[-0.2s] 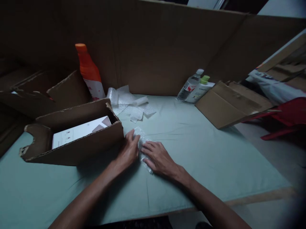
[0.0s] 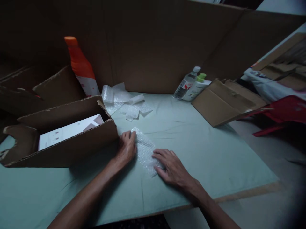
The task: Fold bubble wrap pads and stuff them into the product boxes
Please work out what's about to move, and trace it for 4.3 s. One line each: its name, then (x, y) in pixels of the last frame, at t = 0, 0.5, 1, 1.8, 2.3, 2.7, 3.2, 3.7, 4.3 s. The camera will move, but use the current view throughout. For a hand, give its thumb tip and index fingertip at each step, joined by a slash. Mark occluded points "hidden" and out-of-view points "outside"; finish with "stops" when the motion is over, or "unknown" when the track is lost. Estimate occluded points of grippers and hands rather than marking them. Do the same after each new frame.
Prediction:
bubble wrap strip: (146, 153) (143, 161) (137, 158) (150, 159) (161, 162) (155, 159) (151, 160) (147, 164) (141, 145)
left hand: (132, 144)/(136, 137) (115, 162)/(114, 150) (122, 163)/(125, 153) (116, 161)/(121, 162) (128, 145)/(135, 133) (127, 142)/(122, 126) (118, 141)/(116, 139) (133, 183)/(143, 162) (133, 158)/(133, 145)
right hand: (156, 166)/(151, 159) (186, 161)/(175, 155) (143, 169)/(137, 159) (176, 156)/(174, 151) (174, 169)/(169, 158) (168, 168)/(163, 164) (163, 170)/(158, 168) (159, 163)/(153, 161) (155, 170)/(147, 160)

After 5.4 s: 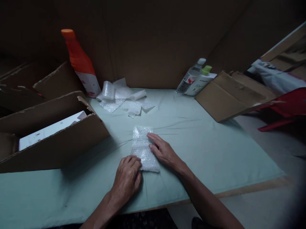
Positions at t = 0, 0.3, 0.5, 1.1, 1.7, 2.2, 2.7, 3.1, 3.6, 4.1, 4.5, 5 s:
left hand: (135, 172)/(143, 169) (135, 171)/(143, 168) (135, 173)/(143, 170) (135, 173)/(143, 169) (137, 166)/(142, 164) (138, 166)/(142, 160) (133, 171)/(143, 160) (132, 169)/(142, 160) (136, 165)/(142, 163) (137, 162)/(141, 160) (135, 163)/(140, 155) (134, 163)/(141, 156)
right hand: (151, 148)/(145, 138) (150, 160)/(142, 154) (148, 153)/(143, 145) (145, 148)/(145, 148) (149, 160)/(148, 155) (149, 160)/(147, 160) (148, 162)/(147, 159) (148, 164)/(146, 163) (149, 162)/(148, 162) (148, 161)/(147, 158) (149, 159)/(147, 155) (150, 155)/(147, 154)

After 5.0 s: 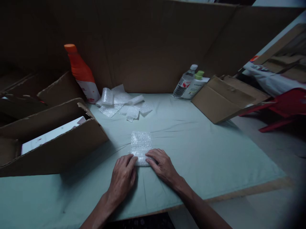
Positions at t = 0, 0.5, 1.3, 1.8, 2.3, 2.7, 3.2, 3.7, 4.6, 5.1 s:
bubble wrap strip: (141, 149) (141, 149) (140, 151) (140, 151) (140, 152) (138, 151) (135, 156) (130, 164) (129, 168) (129, 168)
left hand: (132, 166)/(138, 159) (132, 164)/(138, 159) (132, 165)/(137, 162) (132, 164)/(135, 157) (132, 160)/(136, 156) (130, 160)/(128, 149) (128, 163)/(120, 152) (126, 164)/(120, 150) (126, 162)/(123, 155) (126, 162)/(122, 155)
right hand: (147, 158)/(144, 156) (147, 161)/(144, 155) (147, 163)/(143, 156) (146, 163)/(145, 162) (149, 158)/(145, 153) (145, 161)/(142, 156) (139, 164)/(138, 160) (132, 172)/(132, 167) (132, 174)/(130, 160) (133, 174)/(129, 160)

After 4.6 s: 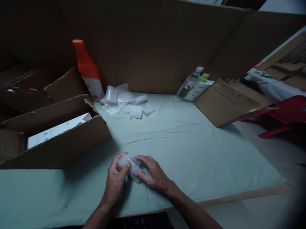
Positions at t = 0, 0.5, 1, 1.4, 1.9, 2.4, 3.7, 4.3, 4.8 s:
bubble wrap strip: (132, 167) (132, 167) (130, 168) (128, 169) (122, 169) (116, 167) (98, 177) (91, 115) (53, 109)
left hand: (130, 161)/(126, 153) (129, 160)/(125, 154) (128, 162)/(124, 155) (125, 162)/(123, 157) (117, 161)/(115, 155) (111, 164)/(110, 155) (92, 175)/(96, 166) (11, 161)/outside (19, 166)/(16, 156)
right hand: (134, 173)/(133, 159) (135, 173)/(132, 159) (134, 172)/(132, 159) (133, 172)/(132, 164) (130, 179)/(126, 161) (124, 172)/(120, 157) (108, 177)/(105, 169) (112, 121)/(110, 111) (76, 107)/(72, 105)

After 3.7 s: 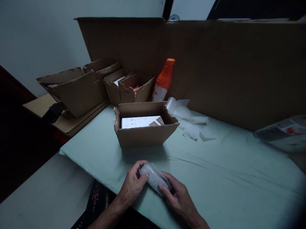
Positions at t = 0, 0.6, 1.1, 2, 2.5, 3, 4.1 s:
bubble wrap strip: (154, 178) (196, 129) (149, 109) (140, 115) (141, 113) (142, 112) (157, 126)
open cardboard box holding a white product carton: (143, 125) (143, 125) (143, 124) (140, 122) (142, 123) (143, 122) (160, 139)
left hand: (148, 173)/(148, 165) (123, 134)/(125, 124) (121, 138)/(126, 132) (122, 137)/(127, 131) (119, 138)/(108, 122) (129, 135)/(121, 126) (135, 161)/(130, 148)
right hand: (160, 184)/(156, 173) (202, 139)/(201, 129) (160, 112)/(156, 109) (151, 116)/(147, 117) (178, 106)/(171, 104) (165, 133)/(165, 128) (172, 153)/(175, 144)

